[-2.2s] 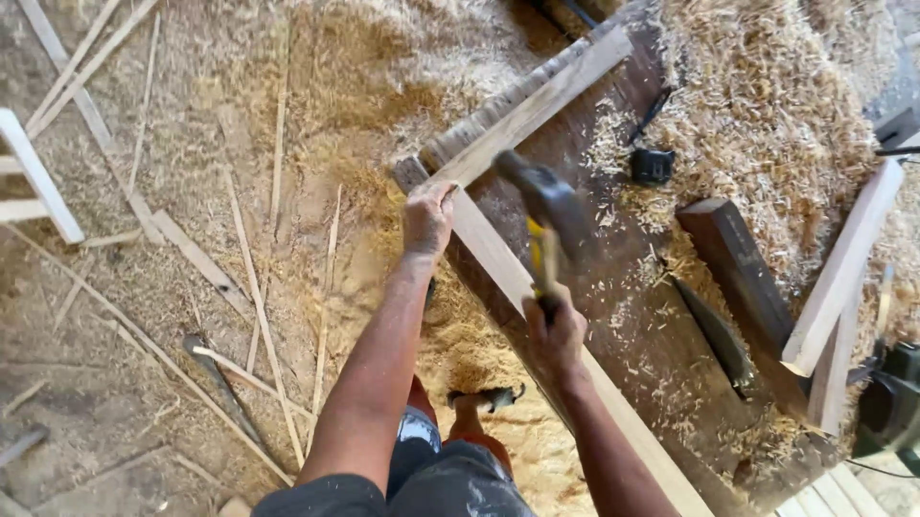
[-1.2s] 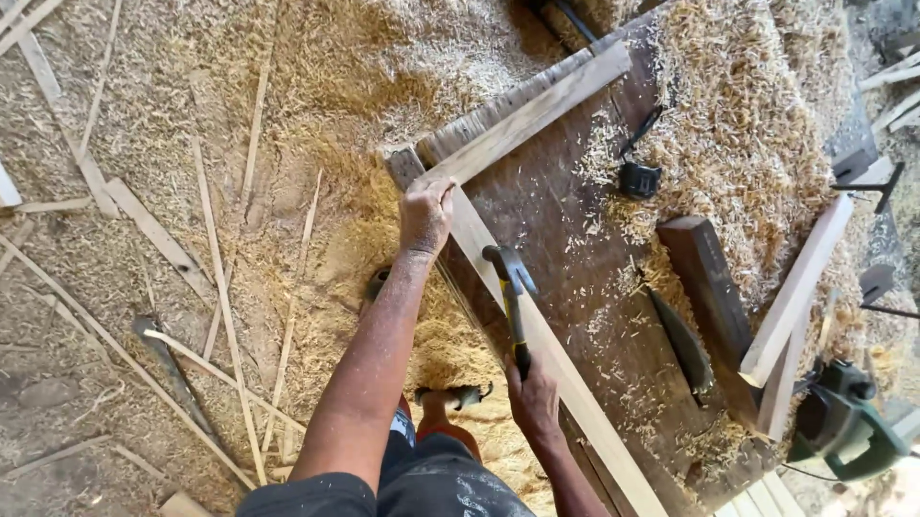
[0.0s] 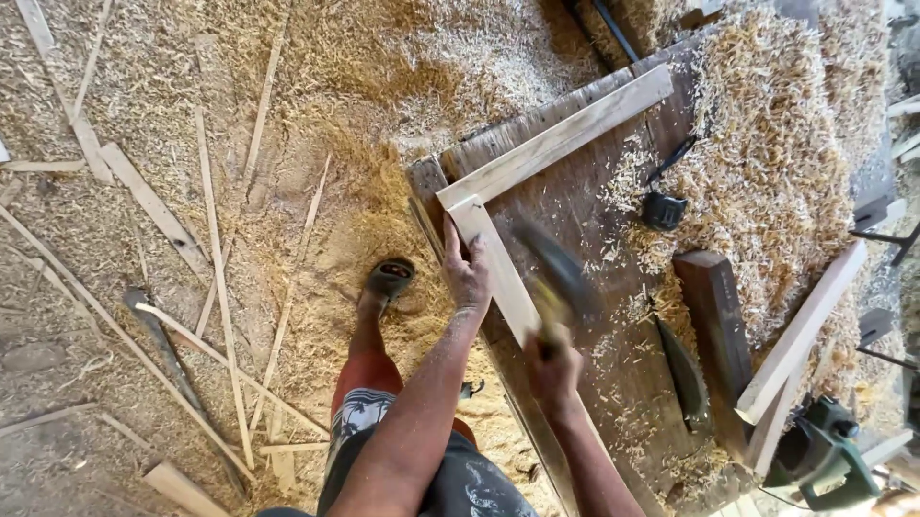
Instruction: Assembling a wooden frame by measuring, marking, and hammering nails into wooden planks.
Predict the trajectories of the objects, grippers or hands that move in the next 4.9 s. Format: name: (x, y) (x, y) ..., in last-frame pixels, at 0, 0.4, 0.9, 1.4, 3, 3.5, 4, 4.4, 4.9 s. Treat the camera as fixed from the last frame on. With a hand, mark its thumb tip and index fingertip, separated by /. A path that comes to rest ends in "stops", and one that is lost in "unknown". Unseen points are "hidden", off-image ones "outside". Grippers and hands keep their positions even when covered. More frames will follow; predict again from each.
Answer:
claw hammer with yellow and black handle: (551, 304) (644, 393) (589, 301) (599, 325) hidden hidden hidden (654, 325) (629, 281)
L-shaped frame of pale wooden planks: (520, 313) (524, 321) (532, 343) (555, 374) (566, 357) (566, 357) (566, 357) (562, 317) (549, 285)
left hand: (477, 240)/(443, 215) (482, 234)/(448, 208) (478, 237)/(445, 211) (495, 242)/(462, 215) (664, 457)/(666, 446) (680, 436)/(684, 430) (507, 184)/(503, 179) (503, 162)/(499, 155) (506, 177)/(504, 169)
right hand: (542, 331)/(544, 332) (565, 354)/(565, 349) (565, 369)/(587, 337) (587, 352)/(589, 315) unknown

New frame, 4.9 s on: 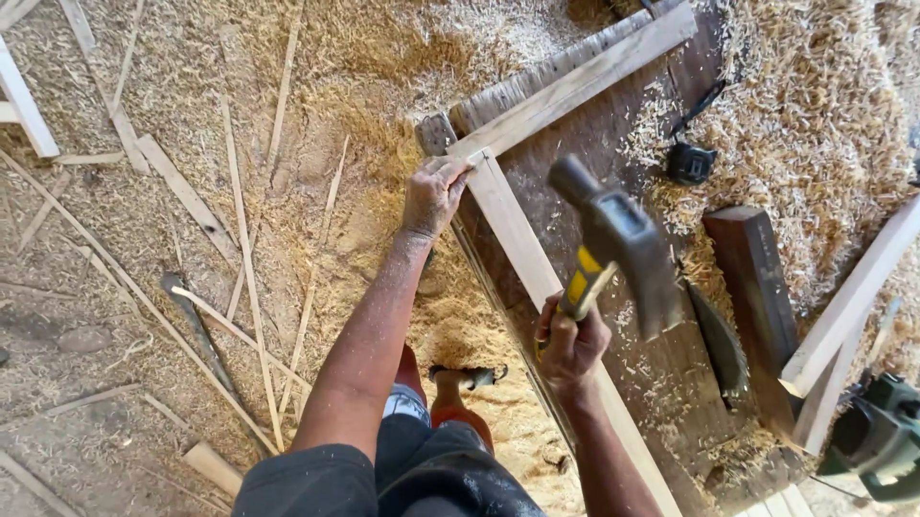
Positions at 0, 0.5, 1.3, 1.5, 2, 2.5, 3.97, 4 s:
claw hammer with yellow and black handle: (589, 270) (528, 250) (580, 307) (522, 255) (504, 227) (563, 279) (515, 268) (522, 285)
L-shaped frame of pale wooden planks: (539, 280) (584, 353) (540, 285) (585, 363) (586, 356) (545, 278) (594, 376) (597, 383)
left hand: (470, 174)/(467, 167) (469, 177)/(468, 168) (491, 215)/(449, 183) (488, 220)/(449, 185) (486, 223)/(451, 187) (494, 224)/(455, 187) stops
right hand: (565, 311)/(548, 303) (522, 284)/(520, 278) (549, 329)/(529, 333) (522, 300)/(521, 309) (510, 285)/(513, 287) (538, 309)/(527, 314) (517, 308)/(524, 313) (521, 322)/(528, 321)

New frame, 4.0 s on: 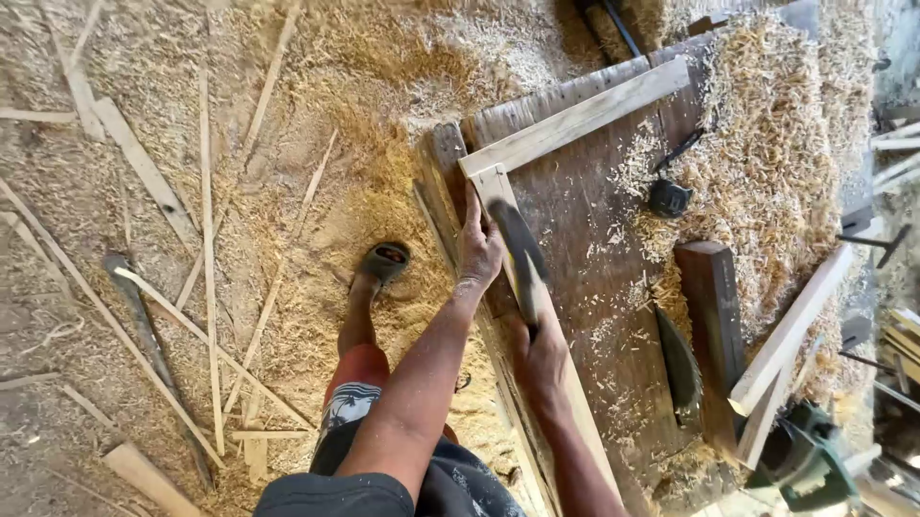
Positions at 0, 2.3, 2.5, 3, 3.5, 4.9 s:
claw hammer with yellow and black handle: (525, 280) (519, 485) (549, 441) (603, 319) (594, 257) (622, 297)
L-shaped frame of pale wooden planks: (575, 385) (526, 348) (526, 348) (520, 298) (519, 277) (534, 275)
left hand: (494, 217)/(469, 179) (525, 282)/(518, 274) (486, 177)/(480, 170) (487, 178)/(485, 170) (481, 186)/(468, 156) (514, 238)/(470, 206)
right hand: (523, 314)/(528, 315) (491, 516)/outside (530, 479)/(529, 482) (587, 357)/(574, 346) (579, 301)/(571, 293) (575, 308)/(557, 303)

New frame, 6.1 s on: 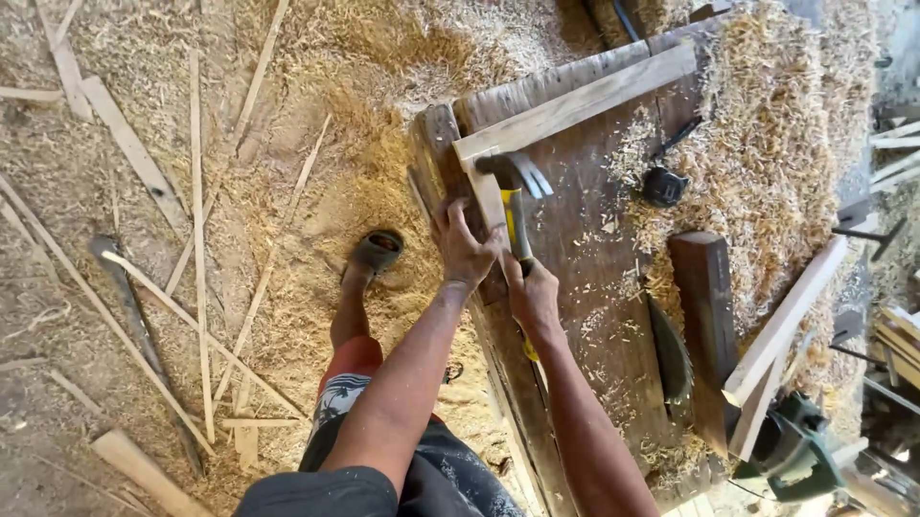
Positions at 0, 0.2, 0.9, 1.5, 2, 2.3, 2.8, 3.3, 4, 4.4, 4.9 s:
claw hammer with yellow and black handle: (516, 230) (531, 260) (572, 231) (540, 108) (622, 278) (637, 429) outside outside outside outside outside
L-shaped frame of pale wooden planks: (496, 230) (508, 258) (523, 333) (521, 324) (520, 330) (524, 364) (524, 364) (524, 364) (531, 375) (519, 354) (484, 376)
left hand: (502, 232)/(465, 201) (498, 229)/(462, 200) (486, 128)/(469, 97) (473, 120)/(471, 97) (465, 105)/(462, 87) (470, 232)/(478, 208) (544, 414)/(579, 415) (531, 390)/(540, 397) (546, 408)/(578, 384) (539, 358)/(558, 356) (500, 363)/(524, 358)
right hand: (511, 256)/(515, 268) (521, 294)/(517, 304) (571, 215)/(585, 217) outside/(559, 43) (751, 378)/(697, 328) outside/(727, 499) outside outside outside outside outside

